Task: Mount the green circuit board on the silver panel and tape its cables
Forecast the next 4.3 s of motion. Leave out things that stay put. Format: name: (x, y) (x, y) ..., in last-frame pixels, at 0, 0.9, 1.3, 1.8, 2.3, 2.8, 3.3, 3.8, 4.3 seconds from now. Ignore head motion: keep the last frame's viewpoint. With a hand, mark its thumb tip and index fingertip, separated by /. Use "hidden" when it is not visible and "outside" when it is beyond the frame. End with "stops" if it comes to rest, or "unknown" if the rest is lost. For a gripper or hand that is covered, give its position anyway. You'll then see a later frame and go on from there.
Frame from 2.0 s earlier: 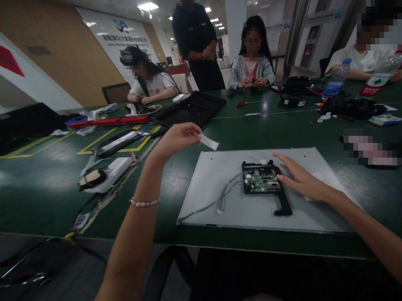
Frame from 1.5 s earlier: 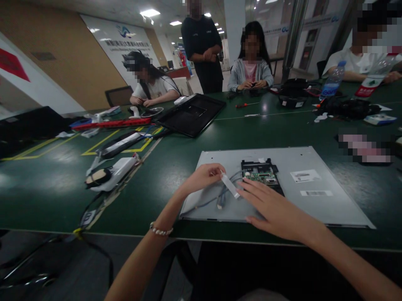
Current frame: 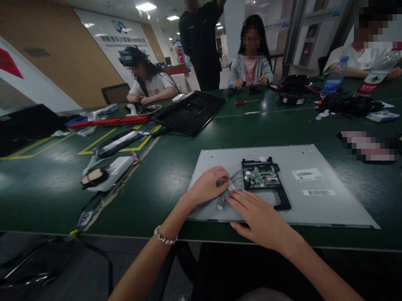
silver metal panel: (269, 184) (269, 184) (269, 184) (269, 184) (269, 184) (269, 184) (269, 184) (266, 184) (238, 183)
left hand: (228, 184)/(230, 183) (230, 183)/(230, 181) (228, 181)/(229, 182) (226, 179)/(228, 181) (233, 187)/(229, 181) (226, 175)/(226, 169) (200, 168)/(198, 158) (199, 192)/(194, 179) (194, 197)/(183, 186)
right hand: (234, 224)/(226, 201) (236, 233)/(229, 208) (239, 231)/(230, 208) (240, 230)/(232, 208) (241, 230)/(233, 207) (303, 199)/(298, 175) (352, 190)/(346, 174) (336, 190)/(342, 173) (299, 203)/(295, 183)

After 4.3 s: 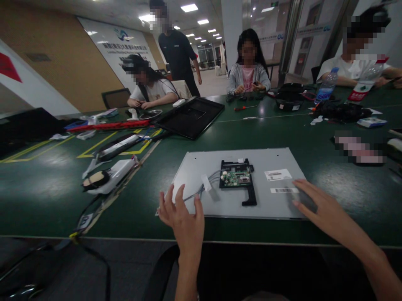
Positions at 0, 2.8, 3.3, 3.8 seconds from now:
silver metal panel: (239, 182) (201, 172) stops
green circuit board in black bracket: (236, 177) (236, 177) (236, 177) (197, 168)
right hand: (297, 202)/(293, 184) (243, 208)/(238, 185) (233, 207)/(226, 183) (233, 207)/(226, 183)

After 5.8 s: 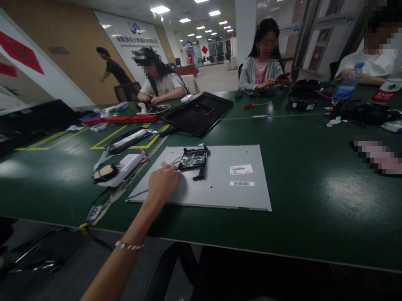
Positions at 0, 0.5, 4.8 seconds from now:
silver metal panel: (207, 176) (207, 176) (269, 185)
long white tape strip: (165, 166) (171, 138) (192, 141)
left hand: (177, 172)/(177, 173) (170, 138)/(172, 138) (212, 152)/(206, 155)

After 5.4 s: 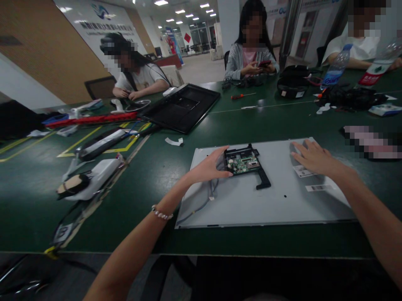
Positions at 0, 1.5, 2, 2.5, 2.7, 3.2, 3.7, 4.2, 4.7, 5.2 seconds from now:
green circuit board in black bracket: (242, 162) (261, 175) stops
long white tape strip: (171, 142) (171, 142) (184, 145) (196, 149) (202, 150) (210, 154) stops
short white tape piece: (180, 140) (180, 140) (196, 147) (210, 153) (215, 156) (220, 160) (232, 157) (244, 153) (257, 150) (261, 157)
left hand: (231, 175)/(230, 147) (230, 174)/(233, 148) (180, 143)/(182, 143) (190, 145)/(191, 147) (209, 156)/(210, 158) (222, 158)/(226, 158) (257, 154)/(257, 157) (263, 156)/(259, 160) (257, 147)/(258, 148) (207, 148)/(208, 143)

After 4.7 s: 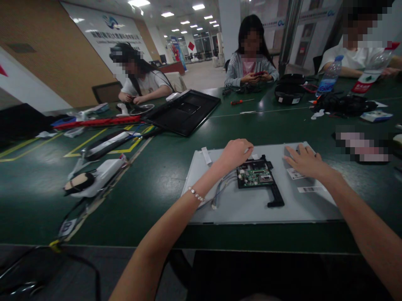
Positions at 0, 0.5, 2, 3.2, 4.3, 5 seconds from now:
silver metal panel: (259, 182) (259, 182) (259, 182) (259, 182) (223, 183) (190, 181)
long white tape strip: (207, 156) (206, 156) (217, 194) (122, 182) stops
left hand: (251, 149)/(252, 151) (205, 150)/(207, 145) (215, 179)/(221, 170) (201, 185)/(197, 168) (176, 188)/(162, 174) (175, 191)/(163, 178)
right hand: (285, 156)/(287, 148) (285, 155)/(291, 143) (236, 217)/(225, 202) (331, 179)/(327, 166) (279, 211)/(266, 189) (234, 207)/(225, 187)

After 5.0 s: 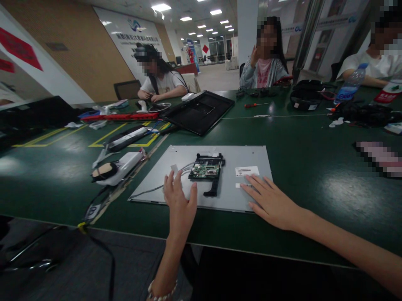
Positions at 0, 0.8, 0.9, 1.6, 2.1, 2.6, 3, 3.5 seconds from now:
silver metal panel: (210, 176) (199, 175) stops
green circuit board in black bracket: (206, 170) (192, 167) (191, 162) (187, 157) stops
long white tape strip: (175, 170) (175, 170) (175, 170) (175, 170) (175, 170) (165, 164) (160, 160) (179, 128)
left hand: (195, 185)/(184, 171) (204, 182)/(198, 164) (202, 176)/(195, 159) (195, 152)/(192, 144) (196, 144)/(199, 143) (171, 153)/(174, 149) (166, 170)/(167, 167) (179, 135)/(181, 135)
right hand: (250, 206)/(241, 186) (231, 202)/(227, 184) (231, 202)/(227, 184) unknown

